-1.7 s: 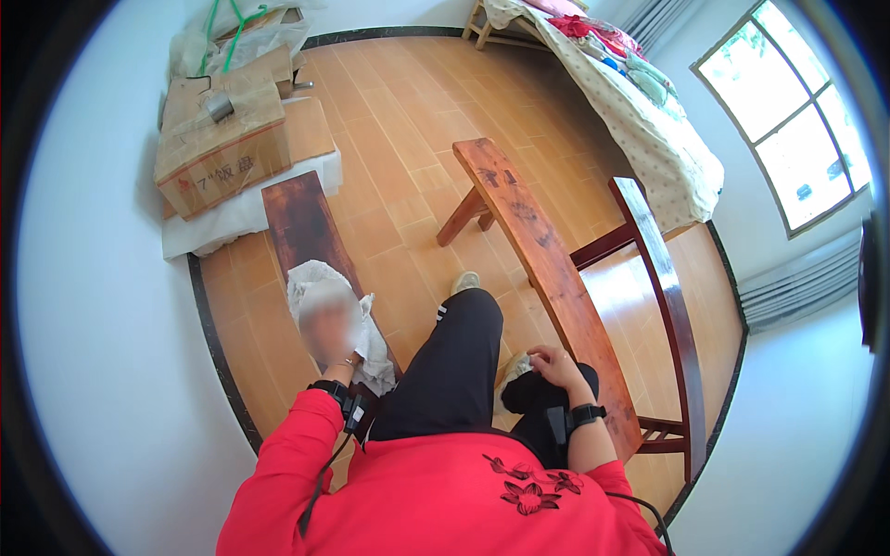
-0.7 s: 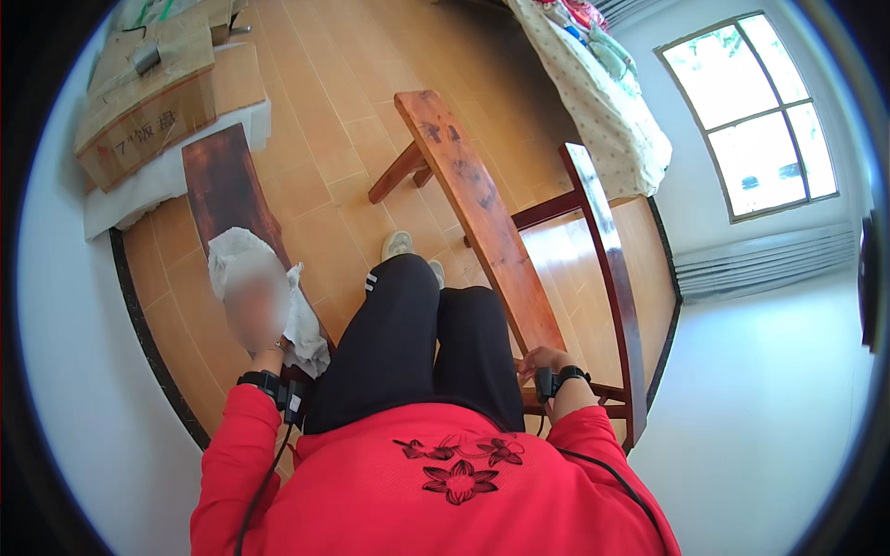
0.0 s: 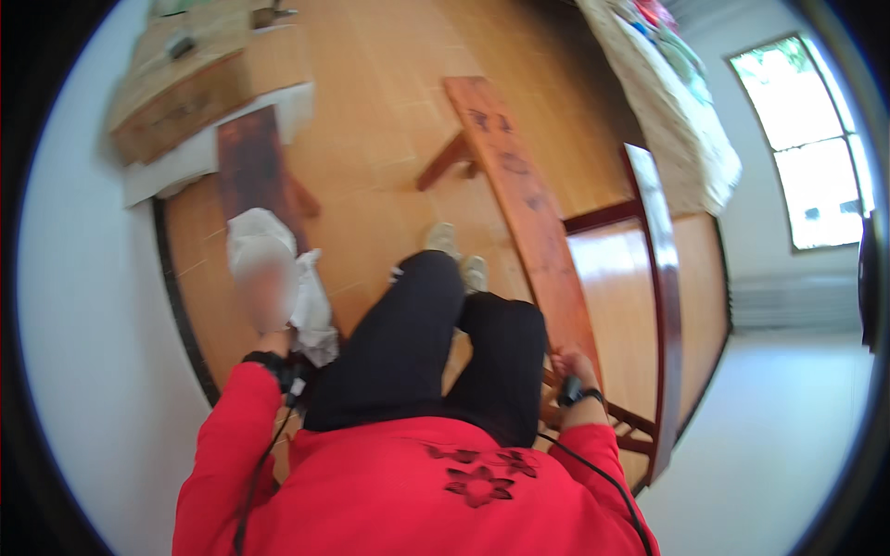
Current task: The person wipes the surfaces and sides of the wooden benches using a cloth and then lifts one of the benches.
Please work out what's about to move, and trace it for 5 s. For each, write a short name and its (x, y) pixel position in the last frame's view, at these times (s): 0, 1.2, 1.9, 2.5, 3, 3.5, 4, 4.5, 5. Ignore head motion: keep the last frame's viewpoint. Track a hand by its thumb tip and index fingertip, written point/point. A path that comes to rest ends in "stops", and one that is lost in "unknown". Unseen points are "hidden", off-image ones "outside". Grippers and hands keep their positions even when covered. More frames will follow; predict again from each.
white cleaning cloth: (278, 278) (284, 272) (290, 265) (277, 291) (288, 273) (297, 287) (350, 360) (347, 305) (223, 216)
left hand: (282, 276)/(276, 267) (289, 266)/(287, 260) (317, 280)/(302, 261) (304, 301)/(295, 292) (301, 288)/(300, 292) (300, 284)/(285, 288) (341, 344)/(305, 392) (370, 315)/(310, 352) (368, 442)/(362, 447)
right hand: (562, 352)/(558, 351) (572, 349)/(567, 338) (555, 299)/(552, 297) (465, 178)/(465, 174) (475, 175)/(476, 171) (454, 171)/(455, 168) (360, 161)/(358, 166) (343, 273)/(317, 285) (264, 226)/(243, 219)

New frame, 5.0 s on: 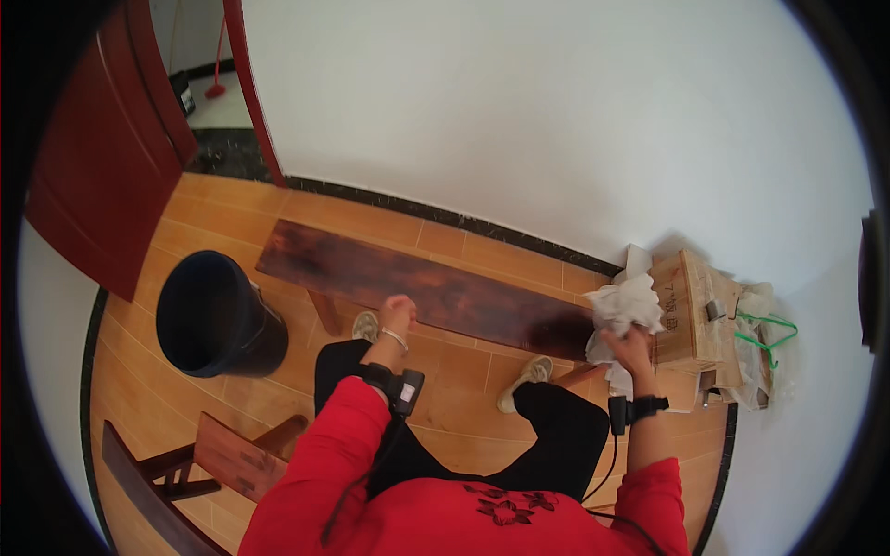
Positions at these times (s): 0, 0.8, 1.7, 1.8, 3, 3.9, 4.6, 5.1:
white cleaning cloth: (624, 313) (424, 279) (483, 302) (468, 297) (648, 379) (471, 336) (515, 299) (470, 295)
left hand: (418, 297)/(414, 290) (423, 268)/(417, 257) (440, 269)/(435, 259) (435, 270)/(431, 260) (454, 319)/(451, 291) (472, 311)/(461, 288) (481, 293)/(473, 274) (488, 314)/(474, 278)
right hand: (606, 334)/(612, 325) (410, 313)/(410, 294) (456, 334)/(460, 312) (446, 331)/(450, 310) (653, 375)/(649, 385) (492, 325)/(490, 335) (483, 339)/(493, 318) (551, 312)/(561, 294)

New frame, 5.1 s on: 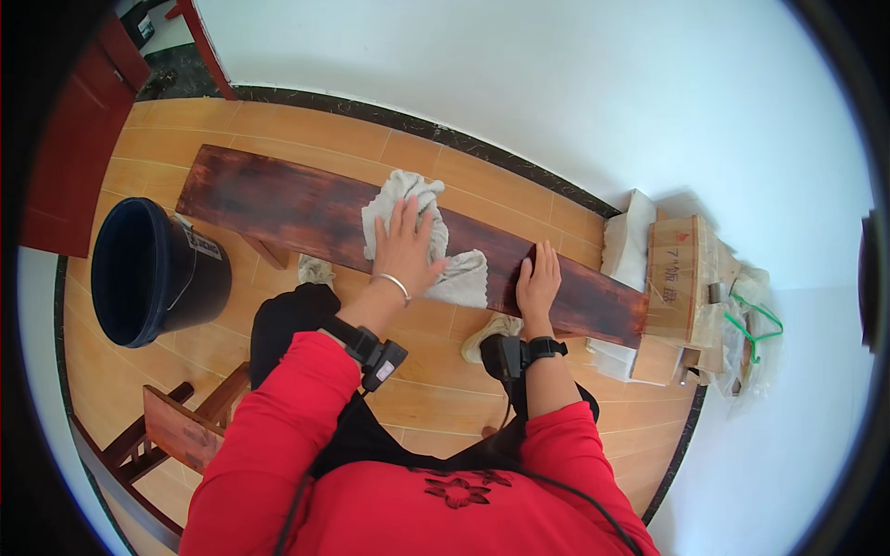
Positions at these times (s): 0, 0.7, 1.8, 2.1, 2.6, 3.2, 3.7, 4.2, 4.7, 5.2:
white cleaning cloth: (420, 236) (349, 196) (225, 213) (237, 220) (335, 271) (230, 166) (433, 202) (412, 203) (232, 147) (217, 178)
left hand: (444, 262)/(427, 214) (363, 207)/(348, 172) (209, 208)/(211, 231) (239, 211)/(247, 230) (326, 244)/(332, 240) (264, 157)/(240, 152) (476, 223)/(442, 213) (425, 215)/(423, 197) (233, 154)/(228, 140) (226, 214)/(219, 189)

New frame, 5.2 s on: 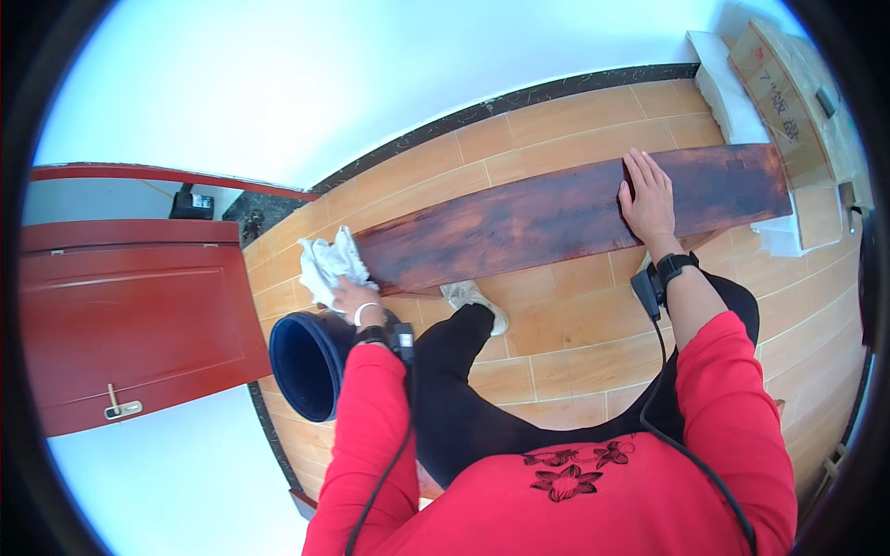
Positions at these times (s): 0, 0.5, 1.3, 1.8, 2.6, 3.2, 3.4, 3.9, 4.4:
white cleaning cloth: (335, 268) (463, 234) (422, 250) (389, 285) (576, 276) (403, 311) (469, 296) (584, 288) (531, 242)
left hand: (360, 288)/(343, 275) (521, 265)/(501, 237) (416, 299)/(417, 266) (399, 289)/(407, 283) (560, 266)/(562, 266) (400, 287)/(405, 287) (466, 287)/(470, 283) (562, 307)/(571, 276) (525, 266)/(525, 232)

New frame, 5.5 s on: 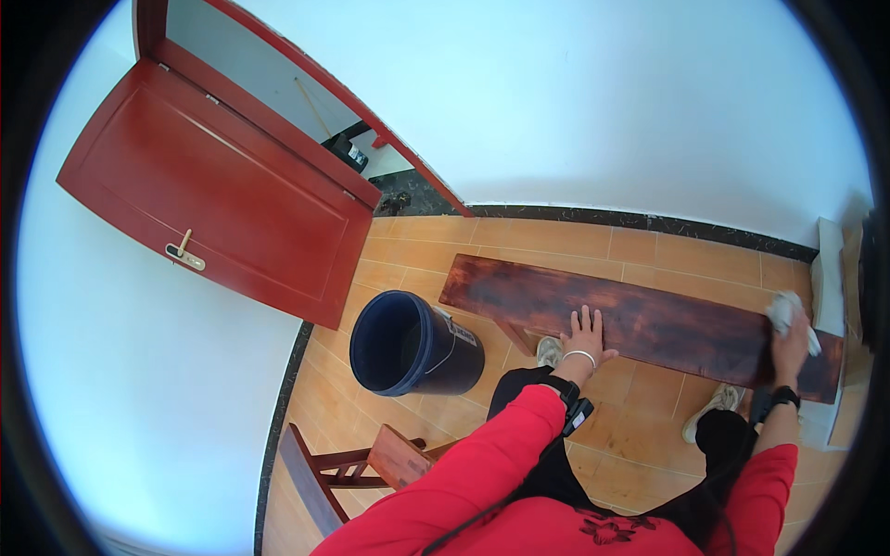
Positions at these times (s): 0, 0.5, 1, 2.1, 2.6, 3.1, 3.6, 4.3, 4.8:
white cleaning cloth: (790, 320) (828, 362) (667, 315) (827, 401) (766, 389) (637, 375) (667, 360) (471, 335) (511, 341)
dark reddish-brown wooden bench with mottled top: (640, 322) (640, 322) (640, 322) (640, 322) (640, 322) (640, 322) (640, 322) (640, 322) (617, 314)
left hand: (618, 353)/(600, 307) (617, 358)/(597, 312) (615, 351)/(597, 308) (615, 358)/(597, 312) (613, 352)/(594, 307) (618, 355)/(599, 309) (628, 339)/(605, 306) (476, 329)/(472, 320) (497, 329)/(506, 324)
right hand: (787, 331)/(799, 307) (809, 380)/(827, 368) (648, 361)/(652, 329) (828, 384)/(837, 395) (777, 380)/(768, 376) (649, 368)/(638, 359) (674, 361)/(662, 352) (646, 330)/(652, 302) (630, 282)/(641, 280)

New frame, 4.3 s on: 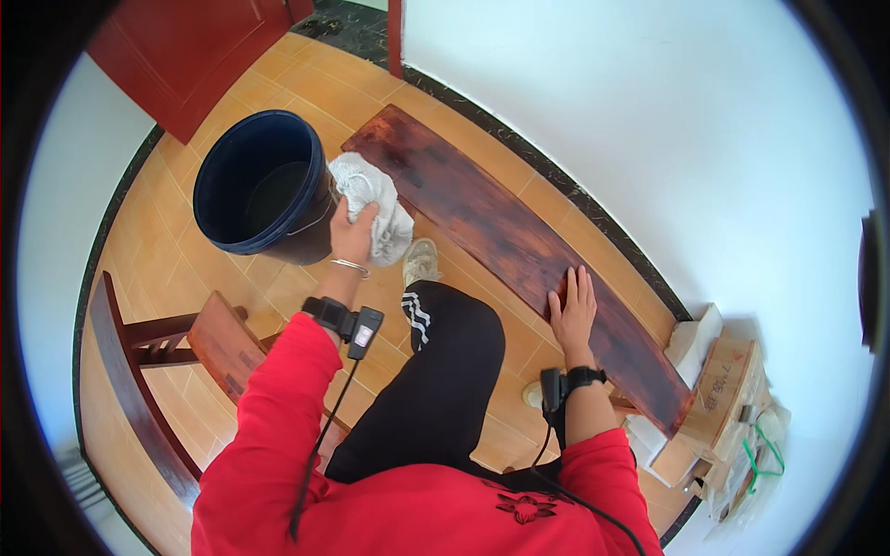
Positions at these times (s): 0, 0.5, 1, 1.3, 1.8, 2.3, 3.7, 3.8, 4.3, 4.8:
white cleaning cloth: (371, 206) (405, 231) (420, 245) (455, 282) (391, 393) (306, 345) (378, 342) (378, 335) (310, 328) (312, 167)
dark reddish-brown wooden bench with mottled top: (521, 250) (507, 246) (519, 235) (556, 226) (526, 262) (508, 269) (508, 267) (510, 269) (504, 268) (511, 260)
left hand: (383, 202)/(378, 187) (395, 210)/(407, 209) (405, 231)/(427, 223) (444, 277)/(457, 240) (392, 398)/(403, 353) (309, 352)/(311, 325) (381, 373)/(396, 378) (378, 369)/(394, 369) (333, 351)/(344, 339) (327, 201)/(322, 175)
right hand: (559, 292)/(577, 270) (562, 239)/(566, 242) (602, 240)/(599, 260) (659, 271)/(641, 284) (645, 309)/(633, 311) (613, 313)/(610, 319) (614, 313)/(610, 321) (614, 312)/(611, 321) (615, 317)/(611, 324) (621, 319)/(613, 328)

